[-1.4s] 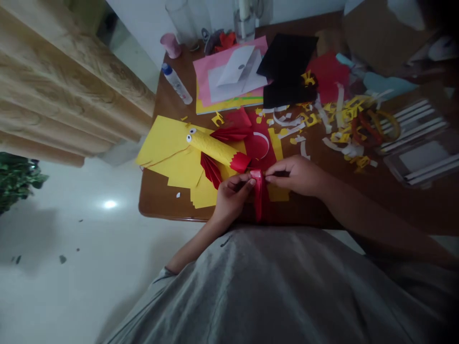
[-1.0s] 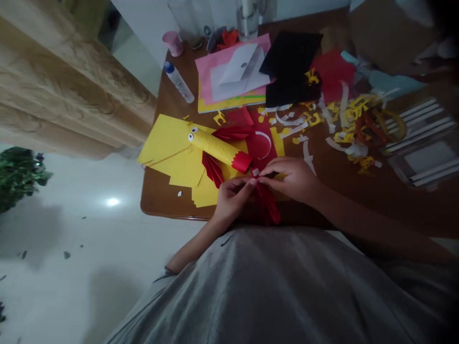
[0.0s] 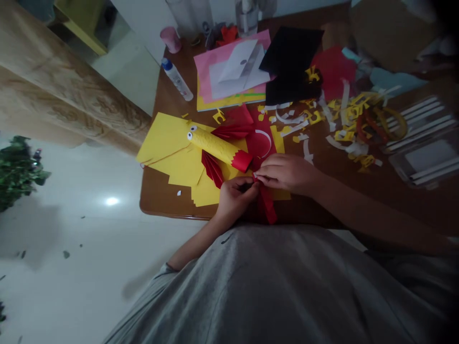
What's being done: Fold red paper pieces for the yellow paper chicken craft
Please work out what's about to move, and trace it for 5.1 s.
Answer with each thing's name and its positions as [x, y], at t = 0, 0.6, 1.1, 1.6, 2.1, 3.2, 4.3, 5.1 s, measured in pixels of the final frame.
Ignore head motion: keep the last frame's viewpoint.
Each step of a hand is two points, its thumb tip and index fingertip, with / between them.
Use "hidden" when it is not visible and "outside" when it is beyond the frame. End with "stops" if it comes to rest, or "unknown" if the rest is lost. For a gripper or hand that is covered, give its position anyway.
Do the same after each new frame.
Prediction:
red pleated paper tail piece: [265, 199] [268, 201] [267, 202] [267, 200] [267, 201] [268, 189] [264, 171] [266, 169]
left hand: [260, 184]/[259, 188] [262, 182]/[258, 191] [261, 181]/[256, 190] [260, 182]/[256, 190] [260, 182]/[256, 189] [265, 178]/[258, 184] [222, 167]/[229, 135] [185, 142]/[183, 142]
right hand: [259, 178]/[256, 178] [260, 178]/[256, 179] [259, 177]/[256, 179] [259, 177]/[256, 179] [260, 177]/[256, 178] [263, 200]/[265, 181] [264, 179]/[260, 174] [265, 178]/[259, 171]

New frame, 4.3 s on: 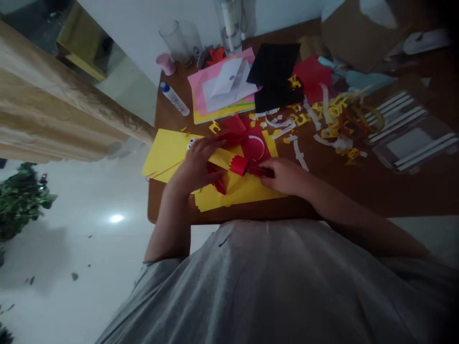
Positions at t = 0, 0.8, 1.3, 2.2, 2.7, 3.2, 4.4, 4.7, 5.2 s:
red pleated paper tail piece: [261, 172] [262, 171] [258, 174] [257, 181] [256, 180] [255, 179] [254, 182] stops
left hand: [222, 173]/[225, 143] [186, 153]/[183, 153] [174, 134]/[168, 140] [249, 173]/[249, 157] [244, 173]/[250, 157] [242, 176]/[250, 156] [250, 165]/[250, 150] [247, 169]/[249, 149] [248, 170]/[249, 147]
right hand: [262, 179]/[257, 176] [262, 178]/[256, 173] [254, 177]/[254, 172] [254, 170]/[252, 167] [257, 168]/[255, 166] [256, 166]/[250, 165] [255, 169]/[255, 167] [255, 168]/[255, 167] [253, 170]/[250, 164]

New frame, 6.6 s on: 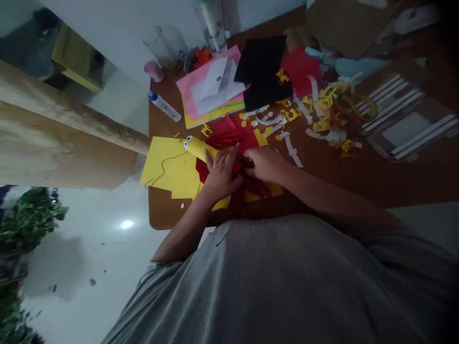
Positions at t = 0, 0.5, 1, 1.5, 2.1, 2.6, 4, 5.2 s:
red pleated paper tail piece: [249, 185] [248, 185] [247, 185] [246, 184] [247, 178] [249, 173] [250, 175] [255, 184]
left hand: [238, 176]/[240, 146] [239, 174]/[240, 146] [227, 184]/[239, 157] [233, 178]/[241, 154] [235, 175]/[241, 160] [236, 176]/[242, 159] [236, 175]/[242, 157] [236, 175]/[244, 162]
right hand: [245, 169]/[245, 164] [245, 170]/[246, 170] [243, 168]/[243, 168] [239, 185]/[247, 174] [245, 183]/[247, 174] [249, 171]/[247, 174] [245, 174]/[243, 172] [245, 179]/[239, 176]

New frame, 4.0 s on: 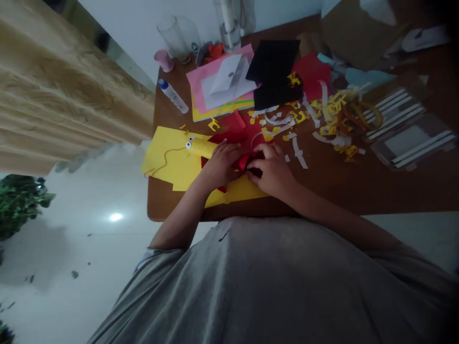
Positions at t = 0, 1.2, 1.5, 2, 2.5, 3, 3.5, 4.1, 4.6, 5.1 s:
red pleated paper tail piece: [255, 172] [259, 182] [254, 184] [257, 181] [256, 180] [254, 177] [258, 172] [256, 178] [257, 194] [254, 193]
left hand: [240, 171]/[248, 154] [240, 171]/[249, 159] [241, 171]/[249, 158] [241, 176]/[253, 160] [229, 173]/[236, 158] [233, 172]/[238, 156] [239, 171]/[245, 160] [238, 170]/[236, 165] [253, 179]/[250, 183] [253, 182]/[252, 179]
right hand: [249, 171]/[248, 169] [249, 176]/[243, 173] [252, 169]/[248, 165] [253, 165]/[253, 160] [261, 162]/[259, 163] [243, 192]/[255, 162] [256, 181]/[251, 164] [258, 165]/[254, 160] [255, 177]/[249, 179] [253, 172]/[249, 172]

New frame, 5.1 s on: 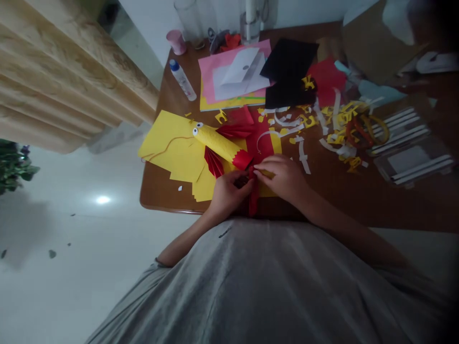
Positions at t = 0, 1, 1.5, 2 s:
red pleated paper tail piece: [254, 192] [262, 182] [260, 179] [256, 194]
right hand: [256, 170]/[252, 170] [258, 177]/[257, 161] [261, 170]/[259, 163] [256, 173]/[255, 172]

